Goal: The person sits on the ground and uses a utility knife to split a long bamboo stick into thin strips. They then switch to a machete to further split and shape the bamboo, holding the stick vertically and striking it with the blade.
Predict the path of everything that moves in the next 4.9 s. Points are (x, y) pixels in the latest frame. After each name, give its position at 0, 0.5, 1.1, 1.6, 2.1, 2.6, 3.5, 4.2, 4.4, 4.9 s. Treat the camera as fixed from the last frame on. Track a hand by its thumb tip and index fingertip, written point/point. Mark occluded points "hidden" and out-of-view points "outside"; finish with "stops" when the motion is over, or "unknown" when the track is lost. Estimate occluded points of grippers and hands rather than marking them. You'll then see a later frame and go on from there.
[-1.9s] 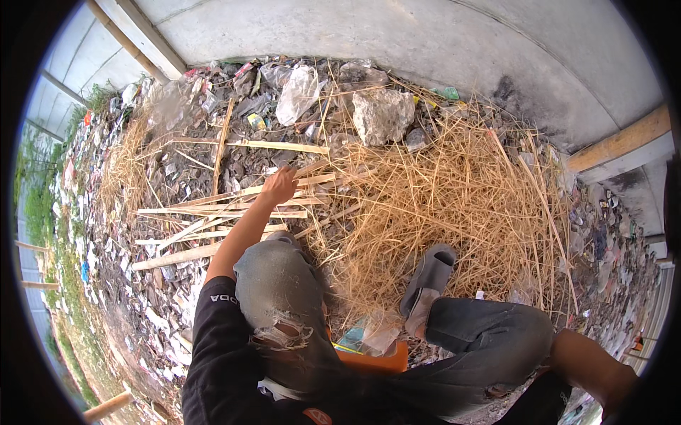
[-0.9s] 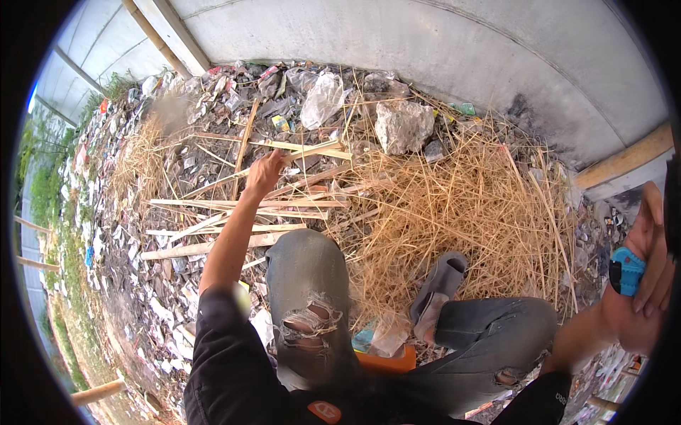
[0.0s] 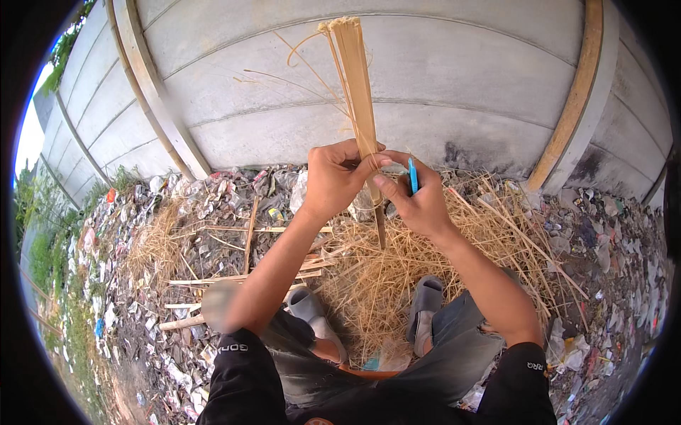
long split bamboo stick: (366, 138) (434, 134) (454, 141) (445, 145) (422, 149) (445, 145) (343, 165) (303, 185) (301, 186) (333, 173)
blue utility knife: (413, 176) (473, 149) (475, 155) (460, 155) (443, 164) (470, 149) (532, 214) (447, 403) stops
left hand: (382, 158)/(380, 155) (425, 155)/(428, 141) (404, 152)/(400, 153) (341, 183)/(346, 186) (327, 182)/(340, 179) (229, 354)/(269, 332) (330, 71)/(324, 74) (243, 89)/(244, 94) (234, 90)/(244, 89) (283, 74)/(298, 81)
right hand: (377, 179)/(383, 157) (433, 139)/(430, 140) (444, 143)/(448, 152) (434, 145)/(439, 149) (420, 152)/(417, 158) (438, 139)/(430, 144) (520, 189)/(513, 193) (517, 395)/(530, 393) (527, 391)/(538, 392) (518, 387)/(526, 389)

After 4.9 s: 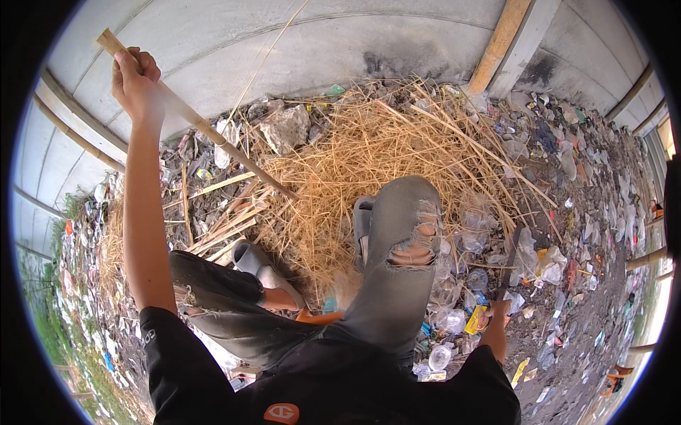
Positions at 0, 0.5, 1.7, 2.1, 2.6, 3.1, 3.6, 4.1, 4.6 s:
long split bamboo stick: (199, 121) (190, 134) (179, 127) (175, 133) (163, 155) (109, 192) (112, 190) (119, 182) (130, 155)
steel machete: (509, 268) (547, 229) (410, 89) (281, 223) (289, 241) (285, 243) (299, 235) (329, 243) (302, 185)
left hand: (122, 51)/(140, 49) (129, 42)/(149, 43) (124, 57)/(155, 61) (116, 68)/(146, 71) (89, 102)/(116, 101) unknown
right hand: (497, 302)/(506, 304) (542, 255)/(542, 257) (273, 228)/(271, 224) (298, 254)/(301, 264) (304, 262)/(309, 273) (301, 259)/(311, 268) (304, 254)/(307, 264) (330, 245)/(330, 259) (314, 221)/(314, 236)

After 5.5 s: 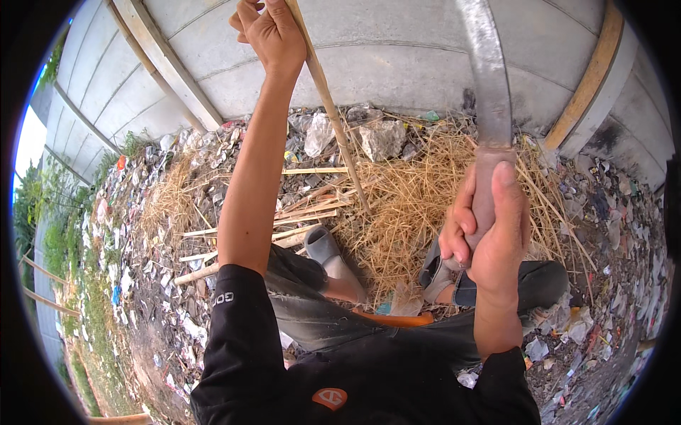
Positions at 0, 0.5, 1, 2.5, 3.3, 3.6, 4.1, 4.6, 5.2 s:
long split bamboo stick: (323, 93) (328, 95) (317, 91) (333, 91) (327, 93) (339, 89) (338, 93) (327, 97) (324, 105)
steel machete: (493, 112) (510, 121) (414, 136) (384, 222) (425, 168) (495, 160) (510, 122) (412, 191) (398, 165)
left hand: outside/(291, 14) (283, 1)/(299, 20) (268, 7)/(287, 26) (311, 0)/(311, 17) (295, 5)/(298, 19) (310, 1)/(312, 16) (310, 4)/(303, 23) (282, 8)/(296, 30) (268, 20)/(283, 48)
right hand: (494, 170)/(462, 200) (525, 187)/(479, 218) (447, 198)/(426, 229) (399, 250)/(399, 267) (437, 219)/(426, 244) (435, 234)/(418, 236) (478, 182)/(450, 195) (416, 227)/(408, 248) (407, 211)/(401, 240)

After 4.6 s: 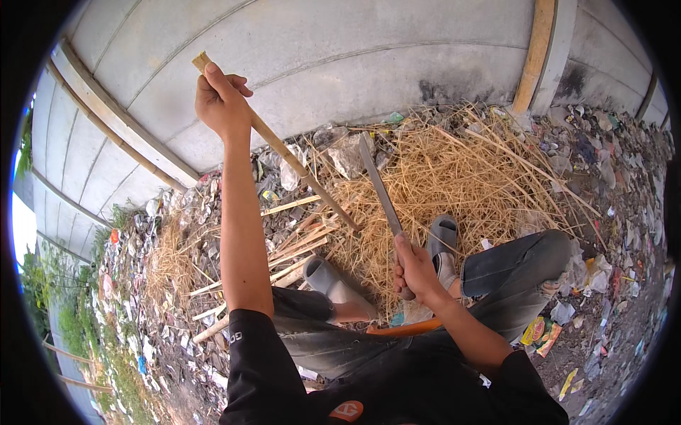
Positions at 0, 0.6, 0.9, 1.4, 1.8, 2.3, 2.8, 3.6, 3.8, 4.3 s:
long split bamboo stick: (275, 141) (273, 151) (280, 143) (279, 146) (276, 150) (271, 155) (242, 155) (275, 150) (260, 149) (283, 152)
steel machete: (386, 205) (361, 187) (434, 147) (379, 126) (371, 226) (377, 263) (383, 250) (389, 252) (427, 168) (397, 253)
left hand: (206, 68)/(227, 85) (196, 85)/(220, 107) (214, 73)/(235, 97) (215, 74)/(233, 97) (208, 79)/(226, 100) (199, 88)/(213, 108) (156, 56)/(176, 80) (212, 63)/(241, 82) (175, 71)/(208, 85) (191, 103)/(230, 107)
right hand: (400, 240)/(397, 261) (382, 230)/(385, 259) (381, 251)/(378, 250) (377, 222)/(374, 229) (382, 260)/(387, 276) (377, 284)/(385, 297) (387, 272)/(388, 287) (408, 278)/(409, 296) (451, 237)/(443, 261) (401, 269)/(401, 286)

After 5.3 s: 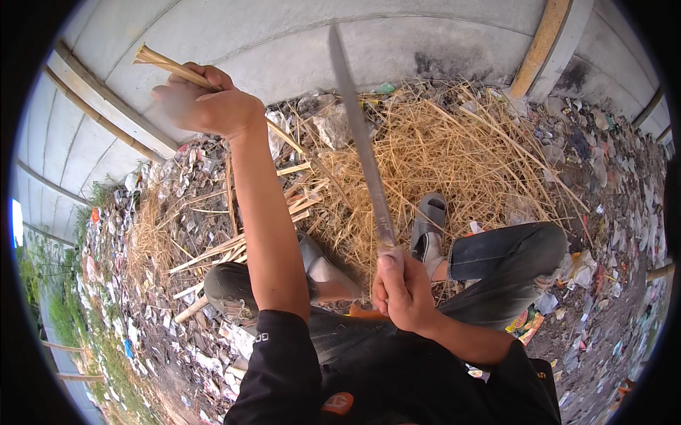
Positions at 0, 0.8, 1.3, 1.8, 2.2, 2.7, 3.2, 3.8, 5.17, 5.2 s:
long split bamboo stick: (266, 123) (276, 129) (256, 133) (247, 136) (254, 130) (264, 134) (261, 136) (262, 129) stops
steel machete: (368, 165) (384, 192) (374, 222) (363, 233) (396, 170) (514, 159) (417, 179) (381, 231) (389, 216) (395, 198)
left hand: (150, 100)/(194, 77) (181, 67)/(218, 67) (157, 94)/(192, 92) (136, 120)/(180, 103) (144, 107)/(196, 92) (168, 94)/(208, 84) (192, 66)/(209, 79) (196, 60)/(229, 71) (188, 55)/(226, 73) (188, 55)/(225, 74)
right hand: (391, 259)/(385, 280) (400, 241)/(395, 270) (380, 253)/(380, 282) (379, 261)/(377, 284) (402, 269)/(399, 292) (453, 274)/(429, 279) (428, 229)/(420, 256) (387, 256)/(386, 279) (401, 249)/(398, 273) (408, 237)/(401, 262)

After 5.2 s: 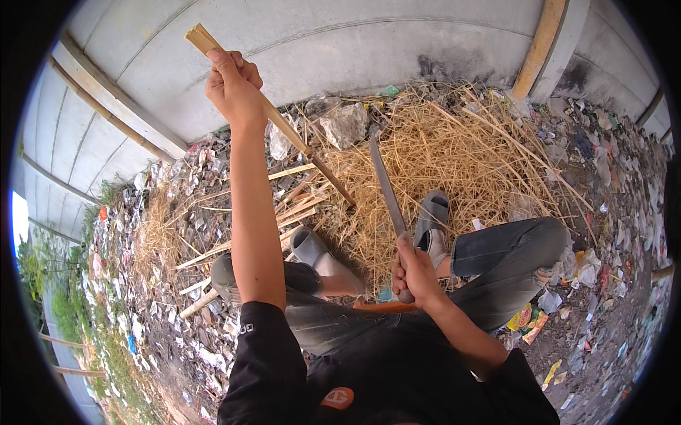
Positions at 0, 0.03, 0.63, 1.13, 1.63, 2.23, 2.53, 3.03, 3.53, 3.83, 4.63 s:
long split bamboo stick: (277, 119) (276, 121) (279, 118) (255, 135) (240, 114) (285, 116) (276, 120) (276, 125) (285, 127) (266, 123) (262, 127)
steel machete: (392, 207) (396, 188) (377, 212) (378, 257) (455, 160) (369, 240) (365, 172) (385, 236) (371, 165) (402, 199) (597, 109)
left hand: (207, 51)/(241, 69) (207, 51)/(240, 69) (209, 48)/(239, 67) (178, 73)/(206, 93) (107, 22)/(147, 33) (217, 24)/(247, 50) (203, 45)/(234, 67) (202, 48)/(233, 74) (219, 41)/(248, 69) (184, 56)/(217, 68) (189, 79)/(227, 88)
right hand: (403, 239)/(400, 263) (409, 226)/(403, 251) (379, 239)/(379, 261) (374, 254)/(373, 271) (452, 191)/(445, 217) (381, 251)/(379, 272) (379, 220)/(377, 246) (390, 251)/(389, 274) (385, 254)/(385, 272) (416, 234)/(413, 263) (568, 197)/(511, 209)

